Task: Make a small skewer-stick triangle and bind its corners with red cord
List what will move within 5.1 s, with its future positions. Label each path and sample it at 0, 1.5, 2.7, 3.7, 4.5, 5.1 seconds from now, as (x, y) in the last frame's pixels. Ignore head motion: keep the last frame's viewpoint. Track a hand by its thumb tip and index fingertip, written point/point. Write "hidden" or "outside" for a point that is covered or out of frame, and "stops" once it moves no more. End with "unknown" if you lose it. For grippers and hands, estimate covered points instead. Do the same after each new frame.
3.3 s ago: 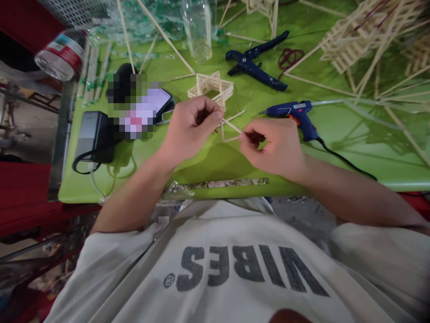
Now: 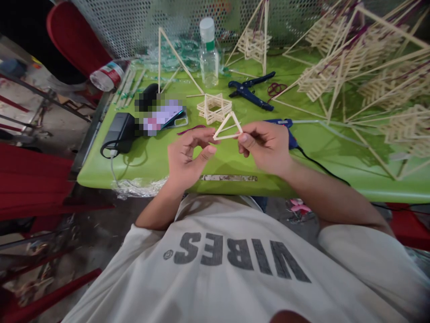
small skewer-stick triangle: (229, 129) (231, 134) (235, 146) (209, 146) (191, 142) (195, 143)
left hand: (219, 151)/(214, 132) (227, 138)/(222, 152) (223, 151)/(222, 156) (199, 150)/(200, 156) (181, 149)/(182, 152) (185, 150)/(186, 153)
right hand: (237, 138)/(235, 143) (228, 152)/(226, 141) (335, 189)/(354, 176) unknown

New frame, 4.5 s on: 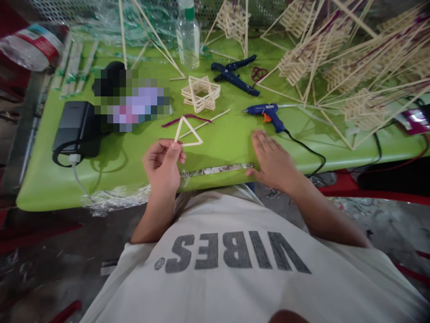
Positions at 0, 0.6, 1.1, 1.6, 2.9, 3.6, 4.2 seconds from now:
right hand: (242, 168)/(254, 137) (242, 177)/(240, 149) (216, 167)/(219, 127) (285, 179)/(296, 179) (213, 139)/(215, 143) (206, 140)/(206, 144) (205, 145)/(203, 146)

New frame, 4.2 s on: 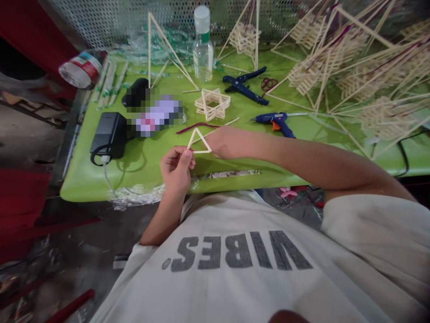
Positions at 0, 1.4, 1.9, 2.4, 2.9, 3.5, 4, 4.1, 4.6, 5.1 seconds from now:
small skewer-stick triangle: (198, 144) (200, 146) (205, 113) (214, 98) (213, 104) (236, 104) (235, 111) (234, 111) (238, 116) (234, 125)
red cord: (198, 125) (197, 124) (222, 117) (255, 81) (266, 106) (242, 126) (243, 134) (243, 134) (244, 135) (242, 141)
left hand: (190, 148)/(190, 153) (189, 150)/(192, 154) (201, 114)/(199, 125) (213, 86)/(205, 101) (202, 97)/(198, 102) (228, 97)/(221, 110) (229, 105)/(224, 112) (231, 109)/(223, 102) (239, 124)/(236, 121) (239, 123)/(233, 123)
right hand: (215, 150)/(212, 151) (219, 121)/(223, 128) (225, 111)/(234, 116) (255, 87)/(261, 96) (288, 59)/(283, 80) (243, 108)/(243, 106) (241, 113)/(242, 119) (240, 114)/(241, 120) (241, 120)/(239, 125) (231, 135)/(231, 135)

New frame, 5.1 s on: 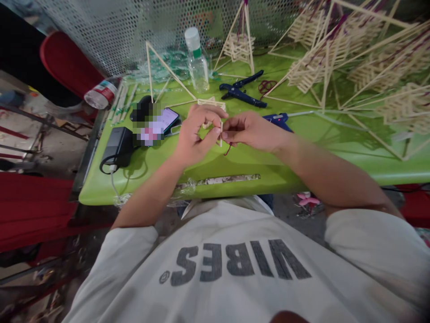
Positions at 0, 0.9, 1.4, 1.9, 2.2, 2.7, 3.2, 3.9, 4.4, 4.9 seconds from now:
small skewer-stick triangle: (220, 131) (221, 131) (221, 138) (219, 138) (219, 132) (222, 131) (226, 143) (222, 144) (220, 144) (220, 142)
red cord: (228, 146) (229, 135) (227, 137) (223, 134) (224, 132) (224, 127) (224, 129) (224, 133) (224, 133) (224, 140)
left hand: (223, 129)/(219, 129) (226, 130)/(220, 129) (226, 128)/(220, 125) (223, 131)/(221, 128) (222, 124)/(218, 122) (225, 124)/(220, 123) (229, 137)/(222, 128) (228, 136)/(220, 119) (227, 131)/(215, 120) (225, 127)/(215, 123)
right hand: (216, 141)/(221, 141) (230, 132)/(228, 135) (227, 135)/(225, 138) (226, 139)/(224, 144) (228, 135)/(226, 139) (228, 126)/(224, 128) (228, 124)/(222, 125) (229, 126)/(221, 130) (225, 134)/(220, 129) (224, 141)/(218, 124)

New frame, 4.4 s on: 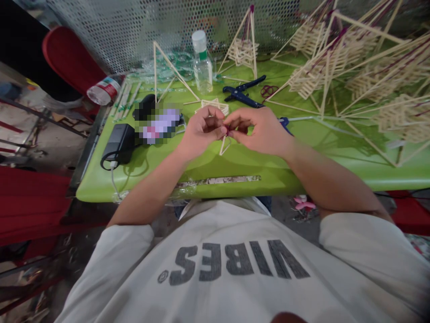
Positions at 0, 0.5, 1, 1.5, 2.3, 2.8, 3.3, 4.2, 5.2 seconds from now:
small skewer-stick triangle: (224, 144) (224, 142) (222, 140) (217, 135) (216, 134) (217, 133) (218, 133) (217, 128) (225, 127)
red cord: (228, 134) (228, 141) (225, 137) (221, 139) (221, 140) (220, 134) (213, 144) (215, 141) (226, 127)
left hand: (231, 132)/(220, 120) (230, 127)/(219, 123) (230, 126)/(219, 123) (227, 122)/(216, 124) (225, 121)/(216, 121) (225, 119)/(217, 121) (225, 121)/(218, 122) (219, 115)/(211, 119) (231, 129)/(218, 122)
right hand: (229, 134)/(224, 129) (227, 141)/(222, 124) (225, 143)/(222, 126) (219, 137)/(225, 125) (223, 136)/(222, 135) (212, 145)/(221, 137) (211, 147)/(219, 141) (216, 142)/(226, 134) (230, 128)/(222, 123)

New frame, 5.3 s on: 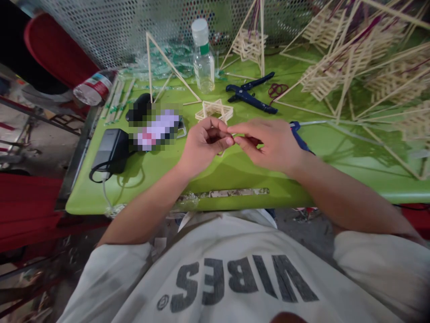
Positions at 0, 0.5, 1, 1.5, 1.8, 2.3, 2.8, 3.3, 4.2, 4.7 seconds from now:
small skewer-stick triangle: (230, 139) (234, 141) (234, 141) (233, 148) (234, 145) (228, 147) (226, 144) (228, 148) (230, 147) (232, 145)
red cord: (234, 137) (238, 142) (238, 141) (240, 148) (238, 141) (233, 136) (230, 134) (232, 136) stops
left hand: (241, 146)/(225, 134) (242, 145)/(232, 136) (237, 143)/(236, 140) (244, 157)/(238, 153) (245, 151)/(237, 148) (243, 143)/(232, 141) (238, 141)/(231, 140) (239, 144)/(230, 141) (239, 141)/(232, 140) (244, 147)/(231, 146)
right hand: (238, 139)/(226, 137) (241, 145)/(242, 143) (247, 139)/(236, 136) (247, 138)/(234, 144) (246, 132)/(242, 132) (238, 138)/(234, 140) (236, 142)/(234, 145) (234, 149)/(233, 152) (228, 150)/(239, 150) (231, 145)/(241, 147)

